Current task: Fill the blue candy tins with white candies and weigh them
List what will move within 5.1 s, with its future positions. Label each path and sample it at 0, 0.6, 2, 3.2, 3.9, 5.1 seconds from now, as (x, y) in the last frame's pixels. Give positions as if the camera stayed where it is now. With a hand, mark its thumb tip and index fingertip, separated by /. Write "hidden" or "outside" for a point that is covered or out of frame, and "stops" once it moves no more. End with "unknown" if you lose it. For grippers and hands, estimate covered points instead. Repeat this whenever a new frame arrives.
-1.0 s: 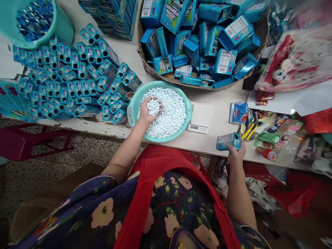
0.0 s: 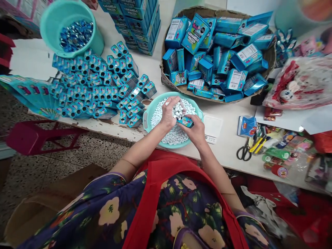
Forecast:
left hand: (180, 96)/(178, 100) (184, 96)/(180, 100) (187, 97)/(187, 102) (179, 101)/(177, 106) (182, 94)/(180, 104) (193, 102)/(187, 113)

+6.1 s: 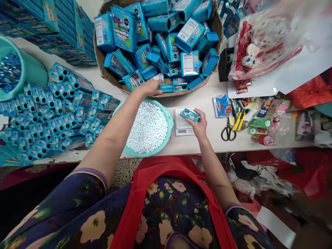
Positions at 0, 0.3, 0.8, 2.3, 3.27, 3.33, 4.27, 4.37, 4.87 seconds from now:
blue candy tin: (190, 116) (189, 115) (189, 115) (192, 115) (107, 145) stops
blue candy tin: (165, 89) (155, 76) (162, 148) (203, 141) (207, 137) (208, 136) (182, 143) (186, 143) (188, 146)
white digital scale: (184, 122) (184, 122) (184, 122) (184, 122) (184, 122) (184, 122) (187, 122) (191, 122) (204, 122)
left hand: (161, 93)/(163, 83) (152, 85)/(153, 76) (155, 145)/(160, 146) (188, 119)/(191, 112) (113, 146)/(99, 143) (118, 143)/(108, 139) (191, 111)/(184, 107) (195, 111)/(186, 108) (146, 111)/(140, 105)
right hand: (187, 118)/(194, 110) (202, 117)/(208, 112) (166, 164)/(166, 131) (206, 139)/(207, 138) unknown

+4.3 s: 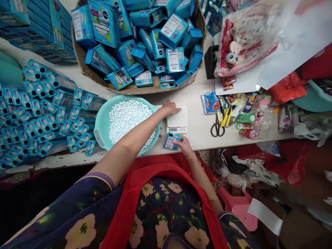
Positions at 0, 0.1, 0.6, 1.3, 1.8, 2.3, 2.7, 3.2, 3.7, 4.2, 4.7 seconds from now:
blue candy tin: (173, 141) (176, 141) (178, 144) (172, 141) (198, 140) (193, 143) (180, 136) (169, 130) (168, 127) stops
white digital scale: (177, 120) (180, 120) (193, 120) stops
teal basin of white candies: (128, 125) (128, 125) (128, 125) (148, 123) (152, 123) stops
left hand: (181, 108)/(173, 105) (184, 109)/(176, 106) (132, 109)/(127, 103) (119, 117)/(118, 113) (168, 117)/(166, 110) (155, 114)/(155, 116) (146, 107)/(151, 111) (149, 104)/(155, 110) (155, 103)/(155, 110) (157, 99)/(156, 109) (158, 100)/(158, 105)
right hand: (173, 141)/(174, 137) (176, 140)/(178, 136) (180, 140)/(178, 137) (173, 137)/(173, 133) (201, 137)/(200, 132) (194, 140)/(197, 135) (174, 137)/(181, 130) (164, 133)/(169, 126) (161, 130)/(166, 123) stops

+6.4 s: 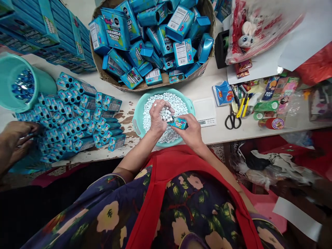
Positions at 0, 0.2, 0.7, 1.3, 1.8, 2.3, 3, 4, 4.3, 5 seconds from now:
blue candy tin: (178, 123) (179, 123) (182, 121) (181, 119) (181, 119) (189, 118) (179, 119) (196, 114) (213, 106) (211, 107)
left hand: (164, 100)/(165, 107) (168, 100)/(167, 109) (169, 94)/(171, 109) (165, 90)/(169, 107) (172, 92)/(170, 109) (156, 85)/(161, 104) (170, 95)/(170, 110) (187, 102)/(186, 95) (183, 58)/(177, 59) (184, 131)/(180, 124)
right hand: (173, 126)/(176, 119) (173, 126)/(177, 119) (175, 124)/(179, 116) (174, 123)/(179, 114) (173, 122)/(178, 113) (182, 125)/(188, 114) (174, 123)/(176, 114) (192, 118)/(199, 109) (209, 106)/(215, 102) (182, 126)/(207, 105)

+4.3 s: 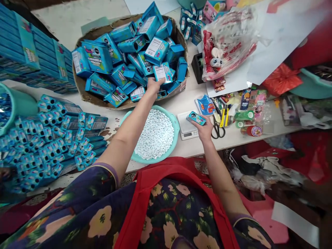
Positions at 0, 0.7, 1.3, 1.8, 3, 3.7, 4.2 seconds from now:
blue candy tin: hidden (173, 137) (229, 142) (168, 139) (158, 137) (159, 136) (159, 134)
left hand: (165, 77)/(159, 77) (168, 147)/(164, 140) (159, 125)/(153, 122) (150, 124)/(150, 125) (144, 117)/(145, 122) (145, 120)/(146, 121) (144, 115)/(147, 118)
right hand: (192, 120)/(198, 115) (163, 144)/(187, 120) (239, 140)/(239, 134) (161, 143)/(168, 134) (152, 140)/(155, 133) (151, 139)/(156, 131) (152, 137)/(158, 130)

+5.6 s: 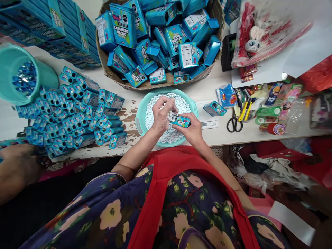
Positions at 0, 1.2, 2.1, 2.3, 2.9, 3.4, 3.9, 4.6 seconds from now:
blue candy tin: (181, 122) (184, 125) (225, 139) (226, 140) (229, 143) stops
right hand: (172, 125)/(178, 117) (177, 131)/(183, 121) (220, 139)/(225, 135) (221, 139)/(227, 135) (225, 142)/(232, 139) stops

